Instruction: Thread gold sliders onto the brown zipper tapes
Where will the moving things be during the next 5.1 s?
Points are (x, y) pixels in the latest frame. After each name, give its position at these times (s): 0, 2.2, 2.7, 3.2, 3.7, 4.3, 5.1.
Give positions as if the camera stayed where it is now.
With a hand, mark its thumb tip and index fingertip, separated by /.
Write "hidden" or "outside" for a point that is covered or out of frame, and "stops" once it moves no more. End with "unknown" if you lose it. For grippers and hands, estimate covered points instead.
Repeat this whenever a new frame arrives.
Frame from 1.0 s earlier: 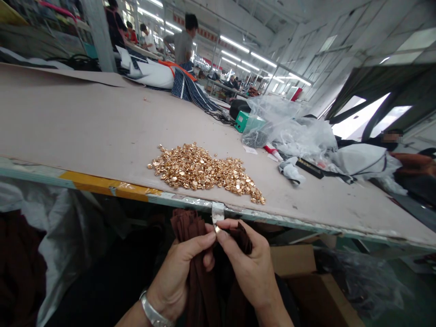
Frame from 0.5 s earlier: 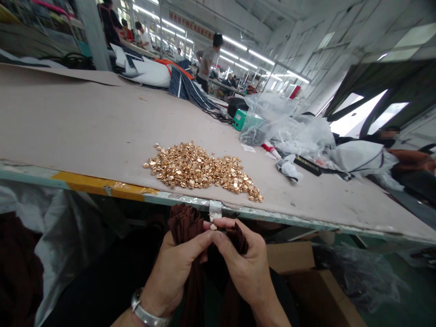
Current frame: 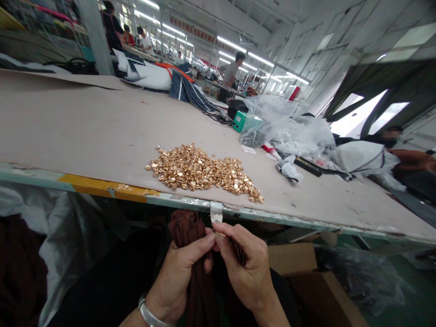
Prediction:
thick bundle of brown zipper tapes: (190, 242) hidden (187, 236) (190, 229) (192, 225) (191, 231) (194, 231)
thin bundle of brown zipper tapes: (238, 252) (231, 273) (245, 237) (238, 231) (237, 228) (239, 222) (226, 213)
gold zipper slider: (215, 233) (218, 223) (218, 223) (218, 223) (218, 223) (217, 222) hidden
right hand: (220, 242)/(212, 228) (222, 263)/(213, 261) (230, 230)/(226, 248) (224, 232)/(225, 247) (222, 228)/(222, 244) (222, 218)/(224, 231) (215, 207)/(217, 218)

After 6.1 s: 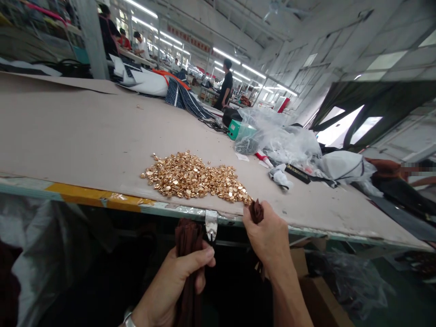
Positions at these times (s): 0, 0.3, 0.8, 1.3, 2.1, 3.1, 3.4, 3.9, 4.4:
thick bundle of brown zipper tapes: (189, 249) (186, 249) (182, 250) (186, 259) (186, 254) (182, 240) (185, 235) (187, 233) (186, 237)
thin bundle of brown zipper tapes: (256, 213) (241, 256) (223, 259) (237, 245) (236, 260) (235, 242) (233, 238) (231, 235) (234, 233)
gold zipper slider: hidden (215, 243) (208, 237) (209, 237) (213, 231) stops
left hand: (213, 247)/(211, 256) (211, 245)/(213, 252) (205, 255)/(199, 272) (211, 274)/(212, 266) (213, 253)/(208, 264) (209, 238)/(202, 255) (211, 238)/(205, 253) (213, 235)/(208, 251) (212, 233)/(202, 249)
right hand: (246, 211)/(250, 215) (224, 244)/(220, 246) (214, 249)/(206, 239) (209, 247)/(211, 238) (215, 259)/(215, 262) (221, 241)/(221, 260) (219, 241)/(220, 256) (217, 238)/(215, 253) (219, 227)/(220, 238)

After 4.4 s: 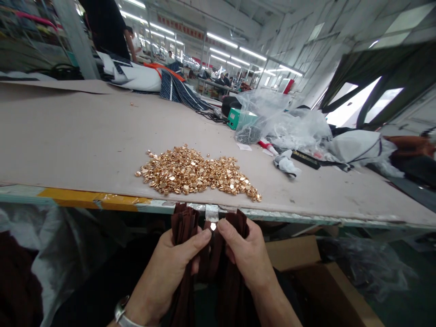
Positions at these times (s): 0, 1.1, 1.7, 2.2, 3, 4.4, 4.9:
thick bundle of brown zipper tapes: (185, 234) (191, 243) (186, 245) (181, 250) (185, 254) (180, 250) (180, 242)
thin bundle of brown zipper tapes: (236, 227) (272, 209) (259, 216) (228, 242) (235, 233) (238, 272) (242, 245)
gold zipper slider: hidden hidden (242, 209) (212, 231) (212, 226) stops
left hand: (212, 228)/(203, 245) (217, 242)/(212, 251) (212, 244)/(209, 254) (207, 260)/(205, 265) (210, 274)/(211, 264) (207, 246)/(204, 259) (206, 238)/(204, 254)
right hand: (219, 222)/(221, 233) (257, 203)/(256, 207) (243, 212)/(241, 212) (215, 237)/(211, 239) (211, 233)/(212, 232) (213, 266)/(213, 268) (221, 244)/(219, 253)

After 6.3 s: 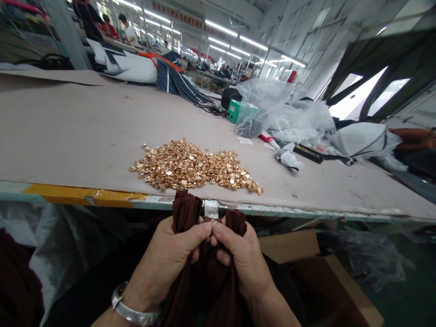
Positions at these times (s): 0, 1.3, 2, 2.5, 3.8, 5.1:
thick bundle of brown zipper tapes: (186, 222) (188, 240) (185, 240) (184, 241) (178, 245) (182, 246)
thin bundle of brown zipper tapes: (236, 225) (260, 220) (246, 191) (246, 194) (226, 225) (241, 269)
gold zipper slider: hidden hidden hidden (236, 192) (208, 224) (213, 226)
left hand: (214, 224)/(208, 239) (217, 245)/(212, 257) (210, 239)/(206, 256) (209, 239)/(205, 252) (204, 251)/(201, 257) (209, 241)/(198, 271)
right hand: (215, 225)/(217, 238) (225, 227)/(239, 233) (236, 192)/(239, 198) (240, 195)/(242, 204) (206, 235)/(215, 230) (216, 259)/(214, 263)

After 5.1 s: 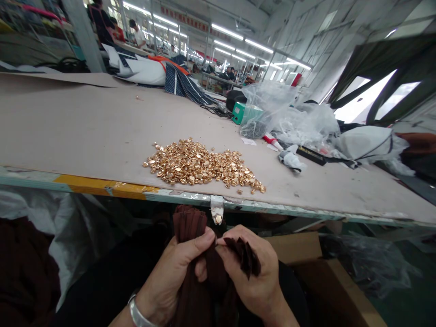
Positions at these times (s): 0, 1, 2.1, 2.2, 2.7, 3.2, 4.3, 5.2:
thick bundle of brown zipper tapes: (190, 234) (192, 219) (194, 211) (193, 213) (193, 218) (195, 221) (194, 226) (192, 232)
thin bundle of brown zipper tapes: (244, 256) (238, 224) (238, 217) (238, 218) (241, 217) (228, 208) (235, 205) (246, 192)
left hand: (215, 231)/(205, 258) (217, 224)/(212, 242) (219, 215)/(213, 231) (219, 216)/(211, 233) (217, 216)/(208, 235) (216, 217)/(208, 241) (222, 231)/(211, 244) (216, 234)/(211, 249)
right hand: (221, 247)/(220, 250) (225, 228)/(225, 245) (222, 217)/(223, 233) (221, 218)/(220, 230) (224, 213)/(220, 217) (219, 206)/(224, 215) (220, 205)/(227, 215) (240, 190)/(244, 195)

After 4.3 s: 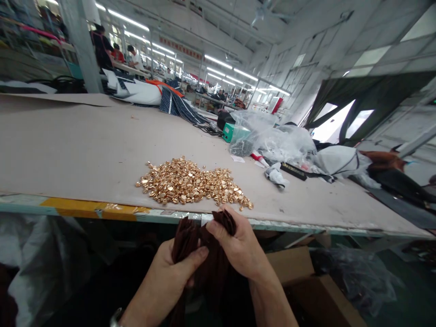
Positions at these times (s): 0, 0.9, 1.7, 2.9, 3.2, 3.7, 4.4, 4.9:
thick bundle of brown zipper tapes: (185, 246) (184, 254) (184, 256) (185, 263) (174, 256) (180, 259) (176, 260) (181, 258)
thin bundle of brown zipper tapes: (225, 223) (235, 209) (231, 257) (234, 255) (240, 251) (232, 280) (230, 269) (234, 262)
gold zipper slider: hidden (227, 207) (207, 244) (209, 236) stops
left hand: (212, 250)/(203, 265) (207, 254)/(202, 271) (207, 258)/(203, 275) (210, 258)/(216, 266) (200, 245)/(195, 264) (206, 256)/(201, 276) (203, 256)/(198, 270) (205, 255)/(201, 270)
right hand: (210, 225)/(218, 234) (230, 208)/(234, 212) (212, 252)/(211, 252) (212, 256)/(215, 265) (218, 251)/(219, 258) (213, 272)/(209, 268) (211, 268)/(208, 269) (211, 263)/(210, 260)

